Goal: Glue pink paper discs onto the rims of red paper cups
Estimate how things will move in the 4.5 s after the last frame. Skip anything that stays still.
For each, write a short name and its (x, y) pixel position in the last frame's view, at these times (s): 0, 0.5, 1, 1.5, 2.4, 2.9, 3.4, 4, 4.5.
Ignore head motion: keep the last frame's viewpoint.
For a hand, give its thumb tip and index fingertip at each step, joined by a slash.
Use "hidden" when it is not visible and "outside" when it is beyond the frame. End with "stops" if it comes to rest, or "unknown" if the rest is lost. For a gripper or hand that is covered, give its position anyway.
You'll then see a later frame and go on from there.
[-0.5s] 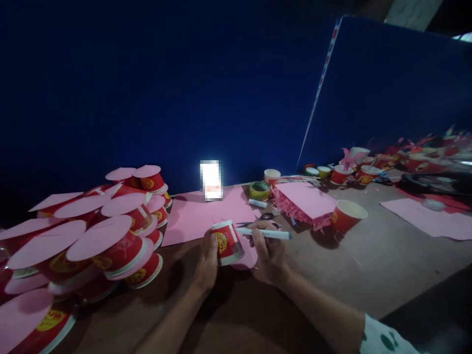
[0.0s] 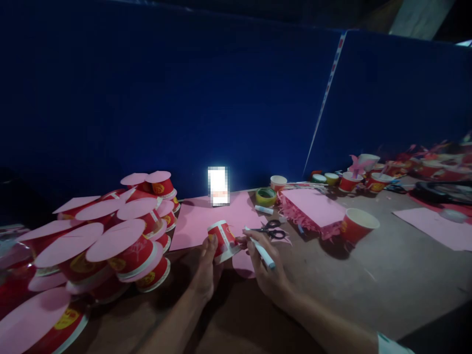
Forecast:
red paper cup: (230, 245) (224, 240) (225, 243) (226, 245) (226, 246) (226, 246) (224, 244) (222, 238) (223, 240)
white glue pen: (260, 250) (264, 255) (259, 260) (258, 263) (260, 255) (261, 250) (263, 245) (264, 250) (267, 256)
right hand: (251, 243)/(245, 233) (253, 250)/(244, 239) (244, 260)/(243, 261) (243, 261)/(241, 264) (247, 257)/(246, 261) (249, 252)/(249, 257) (251, 246)/(250, 252) (252, 246)/(247, 242) (252, 256)/(251, 253)

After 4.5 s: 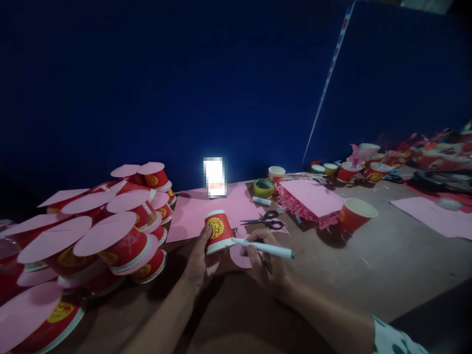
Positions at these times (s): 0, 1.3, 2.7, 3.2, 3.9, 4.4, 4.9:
white glue pen: (263, 247) (259, 244) (259, 238) (259, 238) (259, 243) (259, 239) (263, 236)
right hand: (248, 247)/(247, 244) (246, 244)/(247, 248) (248, 242)/(249, 245) (250, 239)/(250, 243) (247, 246)/(247, 248) (248, 244)/(249, 247) (252, 237)/(252, 241)

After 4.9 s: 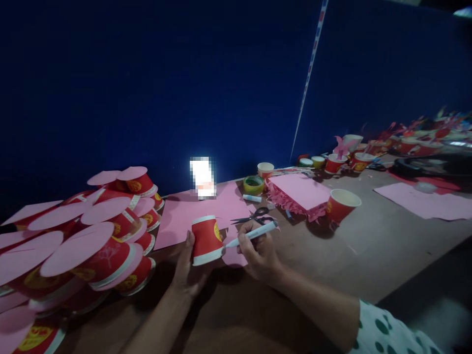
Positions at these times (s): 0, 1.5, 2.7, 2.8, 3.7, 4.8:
right hand: (239, 237)/(240, 241) (235, 242)/(237, 246) (234, 247)/(235, 249) (234, 246)/(236, 248) (240, 239)/(241, 243) (235, 245)/(236, 248)

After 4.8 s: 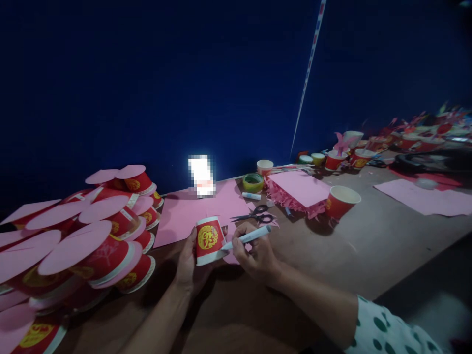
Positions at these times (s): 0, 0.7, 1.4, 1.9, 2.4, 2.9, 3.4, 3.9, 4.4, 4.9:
red paper cup: (209, 241) (208, 242) (212, 233) (210, 234) (215, 236) (217, 237) (218, 238) (219, 240) (219, 240) hidden
white glue pen: (246, 238) (252, 236) (242, 241) (242, 248) (243, 245) (245, 238) (249, 231) stops
right hand: (233, 243)/(235, 245) (238, 239)/(239, 241) (234, 239)/(226, 230) (229, 246)/(225, 245) (231, 243)/(229, 244) (234, 236)/(232, 239) (240, 229)/(237, 233) stops

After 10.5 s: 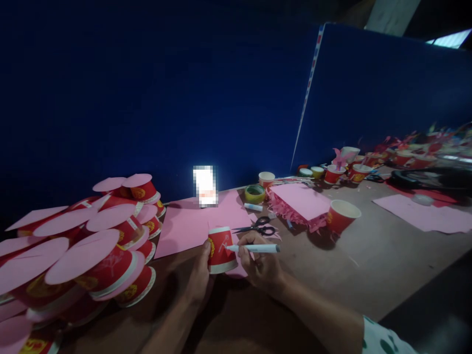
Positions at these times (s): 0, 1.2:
right hand: (242, 250)/(240, 251) (246, 243)/(243, 240)

